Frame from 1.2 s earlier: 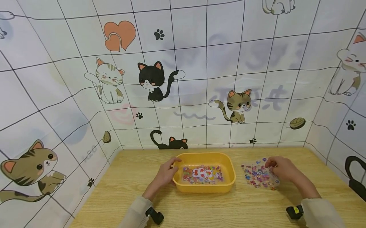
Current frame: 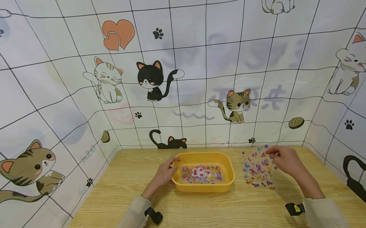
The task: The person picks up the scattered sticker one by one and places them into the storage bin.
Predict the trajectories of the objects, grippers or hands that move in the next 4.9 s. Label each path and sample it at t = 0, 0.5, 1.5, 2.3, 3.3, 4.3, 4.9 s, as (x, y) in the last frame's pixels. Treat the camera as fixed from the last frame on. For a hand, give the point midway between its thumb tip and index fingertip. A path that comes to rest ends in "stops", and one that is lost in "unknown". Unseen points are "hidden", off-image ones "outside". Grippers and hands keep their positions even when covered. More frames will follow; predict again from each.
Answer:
clear sticker sheet with pink and blue stickers: (257, 160) (256, 156) (250, 152) (227, 153) (208, 166) (202, 172) (201, 174)
right hand: (271, 155) (271, 152) (264, 147) (237, 145) (211, 155) (210, 160) (213, 164)

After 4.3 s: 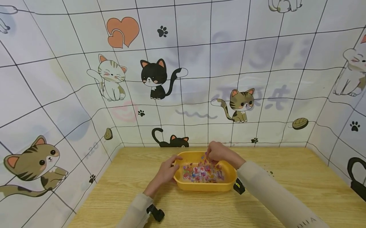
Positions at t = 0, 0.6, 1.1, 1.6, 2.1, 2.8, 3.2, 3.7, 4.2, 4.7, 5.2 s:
right hand: (212, 159) (216, 164) (217, 167) (216, 169) (215, 170) (215, 170) (215, 168) (216, 161) (226, 157) (241, 157) (254, 162)

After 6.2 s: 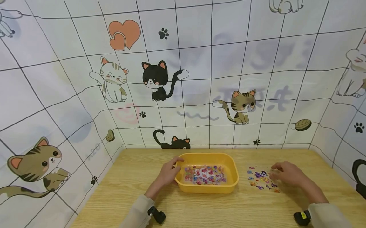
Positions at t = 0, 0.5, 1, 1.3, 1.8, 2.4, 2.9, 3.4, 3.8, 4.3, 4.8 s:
clear sticker sheet with purple and yellow stickers: (263, 179) (263, 179) (264, 179) (264, 178) (264, 178) (266, 179) (266, 179) (266, 176) (267, 172) (266, 167) (266, 163)
right hand: (273, 171) (274, 174) (275, 174) (274, 175) (275, 173) (275, 177) (276, 172) (277, 166) (277, 162) (277, 159) (278, 155)

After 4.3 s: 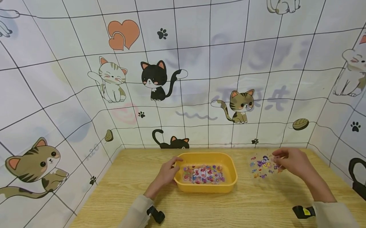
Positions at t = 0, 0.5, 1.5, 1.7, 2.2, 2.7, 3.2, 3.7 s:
clear sticker sheet with purple and yellow stickers: (265, 165) (265, 162) (237, 154) (229, 154) (215, 160) (207, 168) (205, 171) (204, 172)
right hand: (275, 158) (276, 154) (245, 145) (237, 145) (220, 150) (211, 155) (210, 157) (213, 162)

